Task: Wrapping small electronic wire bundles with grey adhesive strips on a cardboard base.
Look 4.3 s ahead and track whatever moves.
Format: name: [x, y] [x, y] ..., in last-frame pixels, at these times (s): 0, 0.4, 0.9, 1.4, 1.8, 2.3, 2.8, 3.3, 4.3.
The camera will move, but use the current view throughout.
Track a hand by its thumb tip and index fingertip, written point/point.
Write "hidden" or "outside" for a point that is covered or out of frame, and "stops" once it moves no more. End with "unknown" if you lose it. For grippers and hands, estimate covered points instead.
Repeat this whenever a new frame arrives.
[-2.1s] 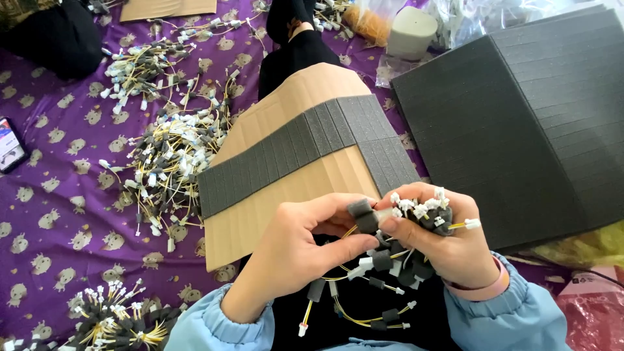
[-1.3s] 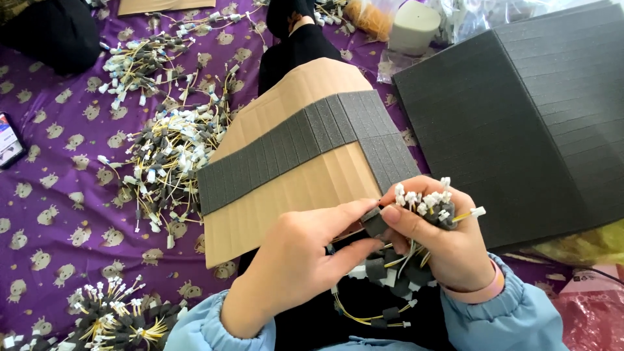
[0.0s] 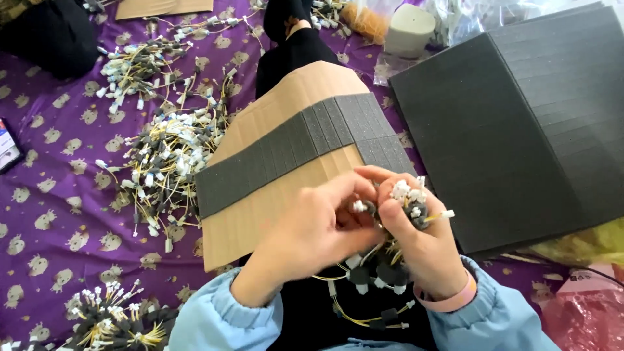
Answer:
bunch of foam-wrapped wires: [398, 234] [380, 233] [377, 234] [394, 227] [391, 224] [411, 219] [462, 207] [466, 225] [446, 218]
yellow wire with white connectors: [365, 213] [353, 240] [349, 239] hidden hidden hidden hidden hidden hidden
yellow wire with white connectors: [323, 274] [323, 274] [323, 274] [323, 274] [323, 274] [323, 274] [339, 234] [359, 225] [387, 241]
left hand: [377, 239]/[379, 209] [376, 251]/[368, 229] [387, 252]/[380, 237] [378, 216]/[373, 207] [353, 198]/[353, 195] [364, 211]/[372, 192] [333, 248]/[334, 247] [355, 237]/[358, 234] [364, 168]/[364, 169]
right hand: [383, 205]/[378, 206] [368, 245]/[357, 194] [361, 297]/[350, 166] [374, 227]/[362, 190] [373, 220]/[368, 204] [380, 220]/[390, 185] [433, 203]/[425, 189] [431, 225]/[421, 217] [425, 202]/[414, 201]

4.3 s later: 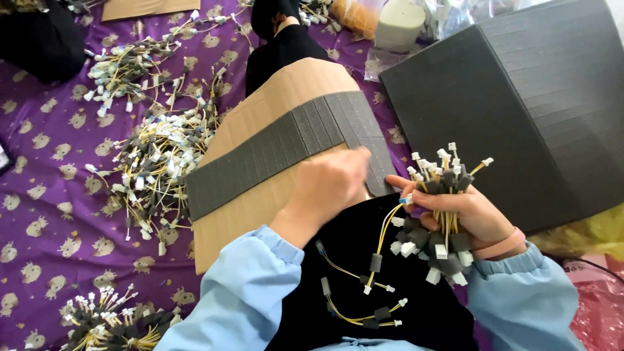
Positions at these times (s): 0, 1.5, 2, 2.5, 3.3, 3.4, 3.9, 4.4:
bunch of foam-wrapped wires: [441, 214] [446, 220] [438, 233] [435, 223] [433, 230] [431, 230] [426, 236] [416, 244]
yellow wire with white connectors: [381, 239] [385, 251] [393, 276] [376, 199] [338, 190] [339, 189] [335, 184] [328, 172]
grey foam strip: [365, 174] [301, 153] [353, 203] [354, 229] [351, 245] [350, 245] [359, 226] [344, 216]
left hand: [357, 166]/[357, 166] [279, 150]/[286, 149] [341, 188]/[349, 190] [361, 205]/[359, 217] [370, 210]/[367, 225] [369, 209]/[365, 227] [365, 231]/[360, 225] [361, 227]/[354, 203]
right hand: [420, 198]/[408, 198] [424, 208]/[411, 206] [419, 226]/[403, 231] [403, 209]/[404, 184] [389, 222]/[399, 198] [389, 224]/[398, 200] [397, 221]/[399, 202] [387, 223]/[390, 213]

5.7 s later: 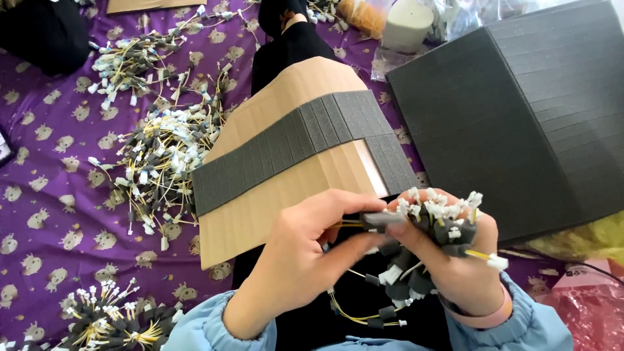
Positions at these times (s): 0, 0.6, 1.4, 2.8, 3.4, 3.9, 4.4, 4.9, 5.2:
bunch of foam-wrapped wires: [431, 244] [437, 249] [433, 246] [500, 215] [457, 241] [497, 214] [448, 225] stops
yellow wire with white connectors: [346, 224] [348, 238] [356, 241] hidden hidden hidden hidden hidden hidden
yellow wire with white connectors: [361, 275] [361, 275] [361, 275] [369, 275] [379, 194] [445, 145] [383, 175] [374, 176] [376, 171]
grey foam strip: [380, 221] [371, 226] [377, 239] hidden hidden hidden hidden hidden hidden
grey foam strip: hidden hidden hidden hidden [384, 169] [384, 169] [374, 187] [347, 173] [353, 176]
left hand: [375, 243]/[383, 207] [376, 255]/[382, 218] [380, 263]/[388, 217] [368, 288]/[381, 267] [359, 183]/[352, 177] [361, 205]/[369, 191] [380, 227]/[380, 201] [313, 181]/[321, 173] [329, 216]/[330, 210]
right hand: [393, 231]/[397, 206] [397, 253]/[400, 221] [396, 241]/[398, 224] [463, 197]/[474, 186] [430, 223]/[414, 205] [490, 181]/[477, 166] [434, 195]/[420, 188] [426, 190]/[413, 192] [431, 185]/[419, 184]

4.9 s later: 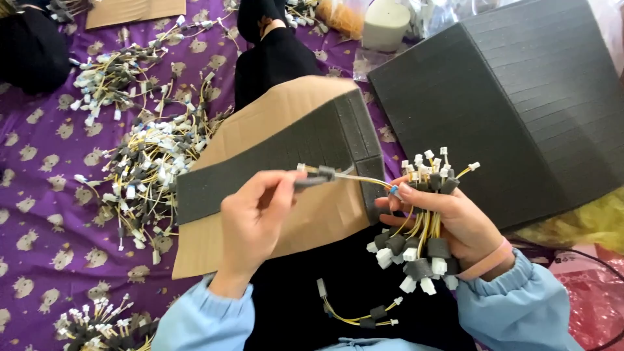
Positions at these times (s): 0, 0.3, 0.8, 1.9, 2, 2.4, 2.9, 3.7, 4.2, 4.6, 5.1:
bunch of foam-wrapped wires: [422, 220] [426, 220] [427, 218] [428, 249] [423, 244] [403, 245] [408, 254] [409, 255] [409, 253] [407, 255] [407, 258]
yellow wire with white connectors: [355, 177] [357, 173] [365, 166] [400, 226] [393, 198] [327, 187] [323, 205] [320, 204] [325, 202] [321, 185] [300, 245]
grey foam strip: [317, 179] [323, 182] [333, 187] [343, 223] [321, 198] [309, 263] [322, 271] [320, 272] [322, 271] [344, 229] [332, 220]
left hand: [291, 186]/[300, 179] [309, 221]/[310, 214] [322, 196]/[328, 192] [324, 209]/[331, 207] [302, 195]/[311, 192] [329, 238]/[314, 236] [361, 231]/[347, 243] [358, 228]/[347, 241] [360, 228]/[347, 241] [358, 247]/[349, 231] [339, 208]/[333, 189]
right hand: [407, 188]/[395, 191] [411, 183]/[400, 183] [420, 180]/[406, 189] [433, 200]/[419, 205] [430, 193]/[414, 194] [387, 206]/[374, 194] [385, 225]/[378, 216] [385, 223]/[376, 218] [385, 227]/[381, 222] [384, 229]/[381, 220] [386, 248]/[376, 239]

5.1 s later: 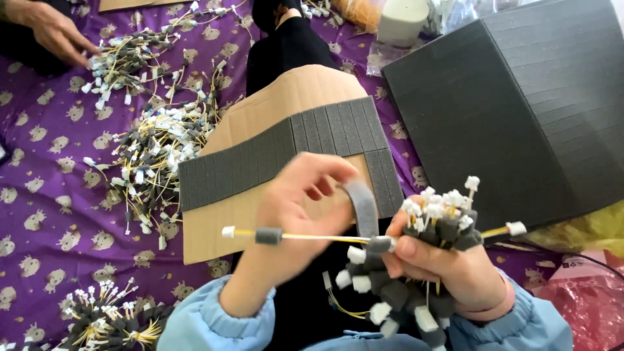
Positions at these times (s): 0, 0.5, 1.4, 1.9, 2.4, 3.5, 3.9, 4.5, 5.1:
bunch of foam-wrapped wires: [424, 255] [436, 252] [440, 248] [439, 248] [434, 251] [438, 254] [432, 255] [420, 257] [426, 254]
yellow wire with white connectors: [314, 237] [341, 234] [347, 246] [341, 276] [335, 279] [345, 246] [362, 245] [332, 214] [372, 213]
grey foam strip: [365, 213] [368, 216] [396, 233] [375, 222] [375, 236] [374, 242] [377, 237] hidden hidden
left hand: [358, 201]/[353, 181] [237, 148]/[270, 185] [387, 249]/[400, 207] [385, 257]/[390, 232] [377, 277]/[389, 223] [383, 268]/[390, 232] [379, 256]/[381, 225] [319, 221]/[335, 210] [357, 222]/[364, 207]
right hand: [403, 244]/[392, 235] [397, 252]/[398, 231] [414, 219]/[409, 215] [408, 242]/[405, 218] [402, 242]/[399, 226] [399, 255]/[400, 228] [397, 244]/[396, 224] [385, 265]/[393, 254] [382, 259]/[412, 229]

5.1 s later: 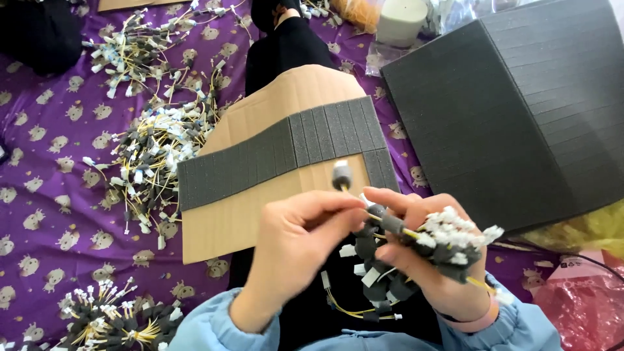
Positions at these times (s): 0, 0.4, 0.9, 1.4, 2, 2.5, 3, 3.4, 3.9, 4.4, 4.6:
bunch of foam-wrapped wires: [424, 253] [483, 212] [467, 243] [425, 257] [464, 226] [459, 208] [429, 218] [455, 236] [437, 247] [428, 254] [422, 257]
yellow wire with white connectors: [356, 311] [356, 311] [337, 231] [338, 212] [416, 167] [437, 124] [393, 158] [414, 155] [409, 161] [363, 194] [352, 196]
yellow wire with white connectors: [366, 316] [366, 316] [349, 246] [333, 262] [333, 262] [333, 262] [333, 262] [333, 262] [333, 262] hidden hidden
grey foam strip: hidden hidden [376, 182] [376, 182] [373, 174] [376, 177] [311, 158] [388, 212] [359, 201] [358, 239] [359, 248]
left hand: [356, 222]/[363, 207] [366, 257]/[361, 255] [342, 235]/[335, 219] [343, 211]/[343, 202] [381, 207]/[379, 196] [374, 200]/[372, 196] [282, 161]/[289, 153] [387, 257]/[384, 243] [340, 198]/[348, 197] [367, 236]/[353, 233] [377, 234]/[361, 236]
right hand: [381, 259]/[410, 228] [462, 196]/[509, 145] [435, 226]/[415, 216] [389, 254]/[391, 232] [449, 195]/[432, 183] [444, 176]/[435, 159] [412, 189]/[401, 178] [443, 201]/[423, 186] [420, 227]/[408, 206] [405, 227]/[395, 213] [406, 225]/[392, 217]

